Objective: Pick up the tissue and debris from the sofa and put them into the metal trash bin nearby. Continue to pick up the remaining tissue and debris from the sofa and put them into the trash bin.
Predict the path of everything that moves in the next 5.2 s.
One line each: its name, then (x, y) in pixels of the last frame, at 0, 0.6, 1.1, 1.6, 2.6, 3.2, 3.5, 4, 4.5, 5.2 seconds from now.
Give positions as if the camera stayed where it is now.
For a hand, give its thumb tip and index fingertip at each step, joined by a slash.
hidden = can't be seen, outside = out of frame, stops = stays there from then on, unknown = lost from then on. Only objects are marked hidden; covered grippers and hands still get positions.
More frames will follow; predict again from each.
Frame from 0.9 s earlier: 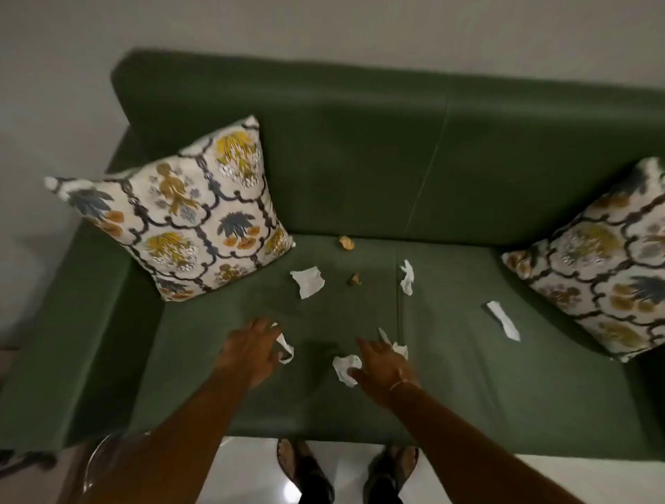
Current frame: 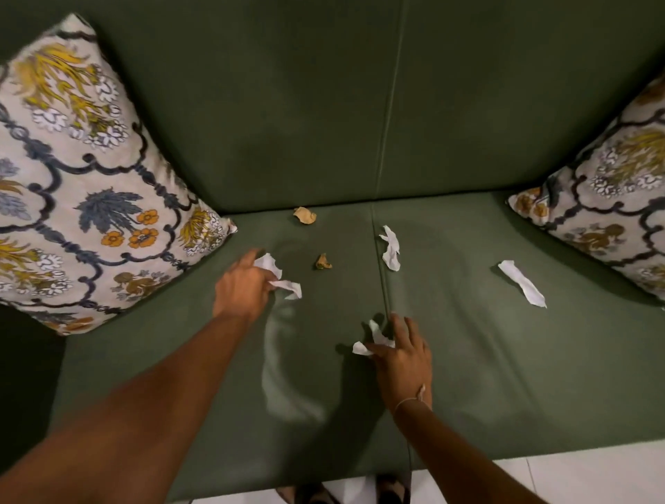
twisted white tissue scrap: (288, 288) (272, 336) outside hidden hidden hidden hidden hidden hidden hidden
wide white tissue piece: (267, 266) (245, 362) outside outside hidden hidden hidden hidden hidden hidden
crumpled white tissue: (362, 349) (349, 363) outside outside hidden hidden hidden hidden hidden hidden
small white tissue scrap: (379, 335) (371, 351) hidden hidden hidden hidden hidden hidden hidden hidden
twisted white tissue strip: (391, 248) (391, 248) (391, 248) (391, 248) (391, 248) (391, 248) (391, 248) (381, 252) (381, 308) (182, 503)
long white tissue strip: (523, 284) (523, 284) (523, 284) (523, 284) (523, 284) (504, 275) (438, 253) (361, 254) (380, 280) (159, 477)
tan debris piece: (304, 215) (304, 215) (304, 215) (304, 215) (304, 215) (304, 215) (304, 215) (302, 214) (305, 244) outside
small brown debris piece: (323, 262) (323, 262) (323, 262) (323, 262) (323, 262) (316, 261) (323, 269) (309, 224) (306, 253) hidden
left hand: (271, 290)/(279, 281) (253, 355)/(246, 342) outside outside (297, 319)/(293, 300) (310, 271)/(311, 261) (323, 272)/(324, 246) (310, 222)/(309, 218) (304, 251)/(307, 247) outside
right hand: (369, 363)/(362, 348) (343, 362)/(346, 358) outside outside (426, 318)/(423, 298) (504, 292)/(511, 277) (441, 264)/(437, 263) (373, 266)/(369, 252) (385, 292)/(380, 286) (152, 499)/(163, 490)

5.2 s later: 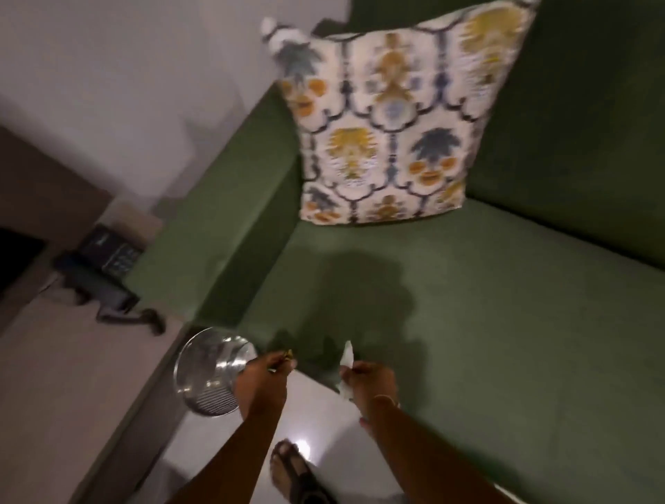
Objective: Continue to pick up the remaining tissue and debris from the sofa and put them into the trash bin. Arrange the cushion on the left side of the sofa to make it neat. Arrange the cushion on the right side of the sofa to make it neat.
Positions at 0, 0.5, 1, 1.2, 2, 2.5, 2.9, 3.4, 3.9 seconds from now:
twisted white tissue strip: (344, 389) (226, 380) hidden hidden hidden hidden hidden hidden hidden
long white tissue strip: (347, 357) (206, 359) hidden hidden hidden hidden hidden hidden hidden
floral patterned cushion: (393, 123) (393, 123) (393, 123) (393, 123) (483, 158) (439, 179) stops
left hand: (294, 362)/(291, 356) (207, 376)/(201, 378) (261, 329)/(265, 321) (315, 246)/(286, 221) (432, 172)/(423, 138) (573, 260)/(576, 261) outside outside outside
right hand: (336, 369)/(340, 369) (224, 365)/(234, 362) (312, 310)/(318, 302) (402, 231)/(414, 216) (543, 198)/(578, 173) (637, 267)/outside outside outside outside

